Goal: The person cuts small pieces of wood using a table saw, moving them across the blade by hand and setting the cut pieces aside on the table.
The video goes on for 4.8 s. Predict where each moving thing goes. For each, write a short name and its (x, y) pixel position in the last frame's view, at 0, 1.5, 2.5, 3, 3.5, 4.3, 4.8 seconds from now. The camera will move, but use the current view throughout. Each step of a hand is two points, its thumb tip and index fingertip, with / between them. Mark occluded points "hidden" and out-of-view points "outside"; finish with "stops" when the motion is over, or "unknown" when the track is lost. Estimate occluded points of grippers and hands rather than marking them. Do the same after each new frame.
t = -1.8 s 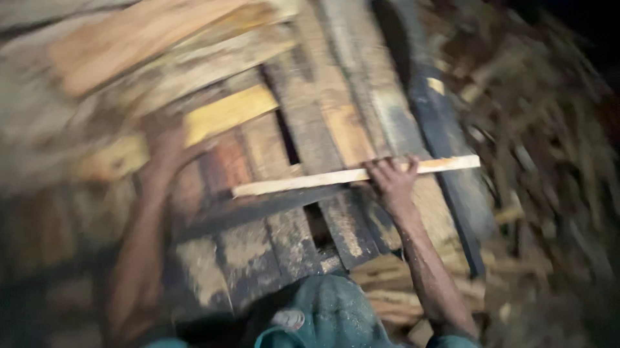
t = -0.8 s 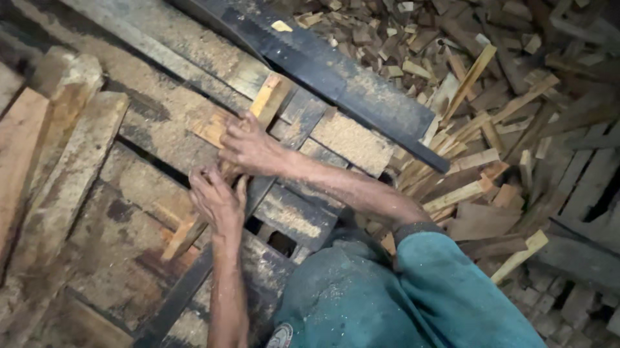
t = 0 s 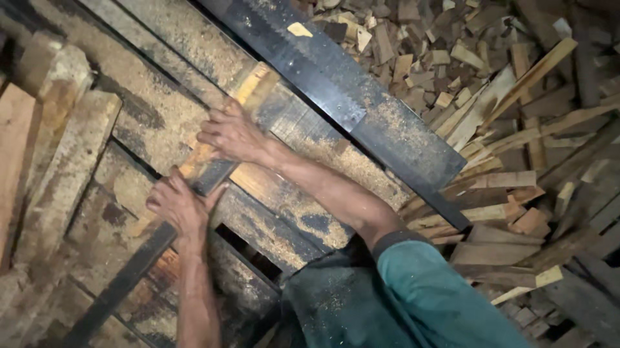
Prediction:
yellow wood plank: (205, 150) (224, 196) (208, 185) (214, 164) (227, 170) hidden hidden
rough speckled wood plank: (66, 182) (66, 182) (66, 182) (66, 182) (66, 182) (18, 232) (150, 238)
sliding wooden saw table with metal fence: (140, 261) (197, 288) (180, 266) (167, 268) (179, 279) (142, 316) (142, 316)
left hand: (227, 187)/(174, 168) (249, 218)/(208, 215) (238, 212)/(191, 198) (232, 203)/(183, 176) (251, 207)/(204, 188) (93, 233)/(40, 226) (190, 244)/(143, 233)
right hand: (211, 160)/(199, 136) (228, 198)/(220, 186) (208, 198)/(195, 178) (208, 180)/(200, 154) (233, 185)/(223, 162) (51, 190)/(37, 171) (179, 231)/(163, 210)

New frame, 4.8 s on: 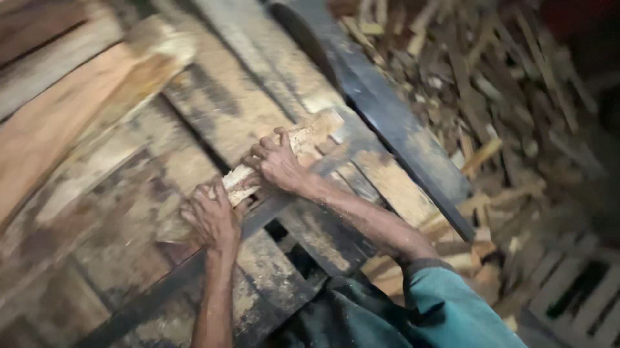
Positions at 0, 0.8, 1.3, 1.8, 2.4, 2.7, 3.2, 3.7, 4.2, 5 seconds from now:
rough speckled wood plank: (254, 172) (272, 143) (279, 155) (339, 153) (275, 183) (274, 181) (282, 169) (284, 129) (292, 138) (289, 125)
sliding wooden saw table with metal fence: (184, 276) (166, 235) (187, 247) (199, 283) (176, 293) (179, 284) (179, 273) (176, 233) (178, 244) (169, 220)
left hand: (249, 203)/(216, 176) (271, 184)/(231, 156) (271, 177)/(245, 152) (325, 169)/(303, 164) (299, 201)/(266, 180) (299, 205)/(265, 177) (302, 205)/(268, 177) (282, 174)/(247, 133) (288, 186)/(271, 134) (281, 171)/(264, 124)
right hand: (250, 185)/(245, 159) (257, 162)/(260, 139) (276, 160)/(273, 137) (344, 163)/(346, 129) (281, 186)/(278, 169) (275, 189)/(274, 173) (281, 183)/(277, 168) (271, 146)/(271, 121) (280, 146)/(285, 126) (274, 137)/(278, 117)

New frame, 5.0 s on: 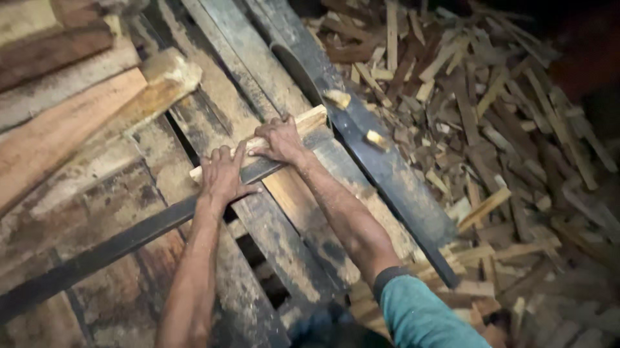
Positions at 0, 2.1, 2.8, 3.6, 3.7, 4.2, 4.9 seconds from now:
wide orange wood plank: (58, 133) (46, 183) (232, 173) (230, 164) (230, 159) (239, 173) (223, 152)
sliding wooden saw table with metal fence: (145, 230) (129, 266) (129, 266) (115, 258) (114, 256) (137, 271) (111, 305)
left hand: (258, 189)/(242, 144) (66, 214)/(32, 179) (200, 207)/(205, 183) (228, 208)/(193, 172) (228, 202)/(193, 164) (236, 191)/(215, 172) (254, 181)/(243, 176)

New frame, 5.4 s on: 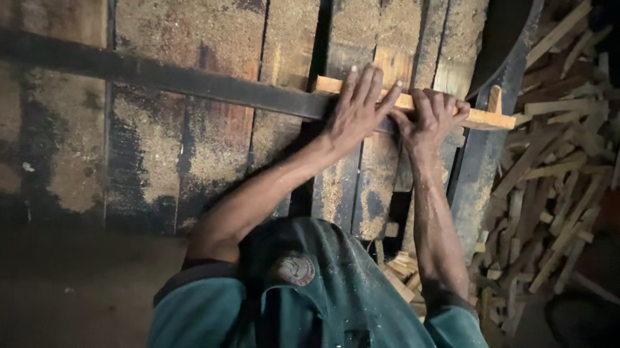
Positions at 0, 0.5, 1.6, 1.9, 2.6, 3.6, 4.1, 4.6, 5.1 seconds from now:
wide orange wood plank: (415, 103) (407, 100) (394, 105) (412, 96) (451, 81) (434, 103) hidden hidden hidden
sliding wooden saw table with metal fence: (223, 89) (219, 85) (202, 85) (245, 71) (270, 47) (239, 57) stops
left hand: (372, 109)/(401, 81) (378, 100)/(396, 72) (360, 113)/(375, 83) (367, 122)/(391, 74) (400, 104)/(451, 48) (390, 91)/(387, 81) outside outside (356, 33)/outside
right hand: (389, 108)/(413, 89) (386, 105)/(412, 88) (366, 109)/(397, 90) (397, 104)/(431, 90) (421, 82)/(454, 61) (420, 122)/(451, 106) unknown

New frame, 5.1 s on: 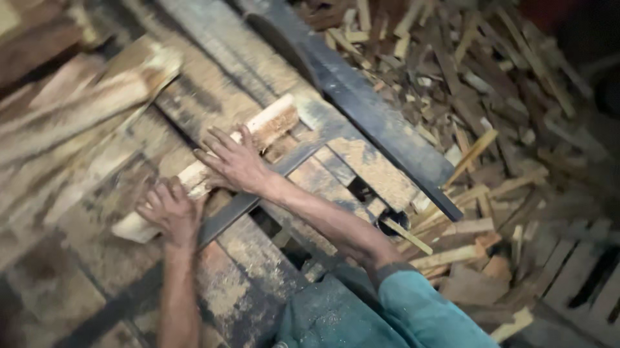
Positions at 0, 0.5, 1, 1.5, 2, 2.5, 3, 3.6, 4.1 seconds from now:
pale brown-stained wood plank: (208, 169) (230, 161) (199, 136) (293, 148) (298, 120) (312, 131) (290, 147) (251, 132) hidden
sliding wooden saw table with metal fence: (170, 261) (163, 234) (127, 237) (195, 254) (189, 278) (186, 278) (184, 250) (170, 259) (178, 272)
left hand: (203, 194)/(170, 173) (255, 170)/(213, 143) (245, 161)/(200, 126) (270, 168)/(255, 161) (304, 174)/(299, 170) (291, 189)/(247, 166) (277, 176)/(245, 153) (260, 161)/(235, 139) (84, 176)/(55, 168)
right hand: (210, 184)/(194, 150) (240, 153)/(234, 129) (223, 131)/(218, 113) (314, 148)/(322, 127) (253, 161)/(256, 136) (266, 170)/(262, 150) (258, 168)/(249, 149) (244, 151)/(249, 130) (284, 167)/(281, 155)

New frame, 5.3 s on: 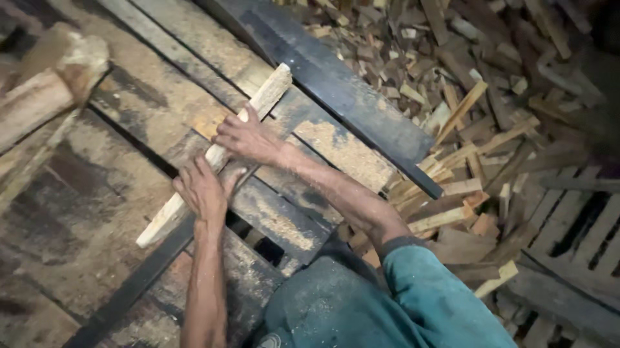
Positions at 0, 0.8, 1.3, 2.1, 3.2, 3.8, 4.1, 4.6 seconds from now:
cream wood plank: (215, 155) (192, 129) (257, 180) (240, 198) (247, 183) (212, 149) (266, 148) hidden
long whitish wood plank: (31, 106) (31, 106) (31, 106) (31, 106) (31, 106) (31, 106) (31, 106) outside
sliding wooden saw table with metal fence: (155, 266) (121, 251) (176, 295) (198, 295) (201, 284) (155, 261) (190, 279) (190, 279)
left hand: (240, 176)/(201, 152) (235, 159)/(179, 133) (260, 189)/(240, 186) (271, 217)/(216, 203) (271, 215)/(225, 197) (237, 193)/(190, 170) (228, 206)/(197, 179) (2, 209)/outside
right hand: (229, 157)/(218, 140) (214, 131)/(207, 112) (307, 163)/(301, 142) (246, 200)/(238, 182) (240, 200)/(233, 182) (223, 162)/(213, 139) (253, 179)/(246, 158) (180, 130)/(156, 100)

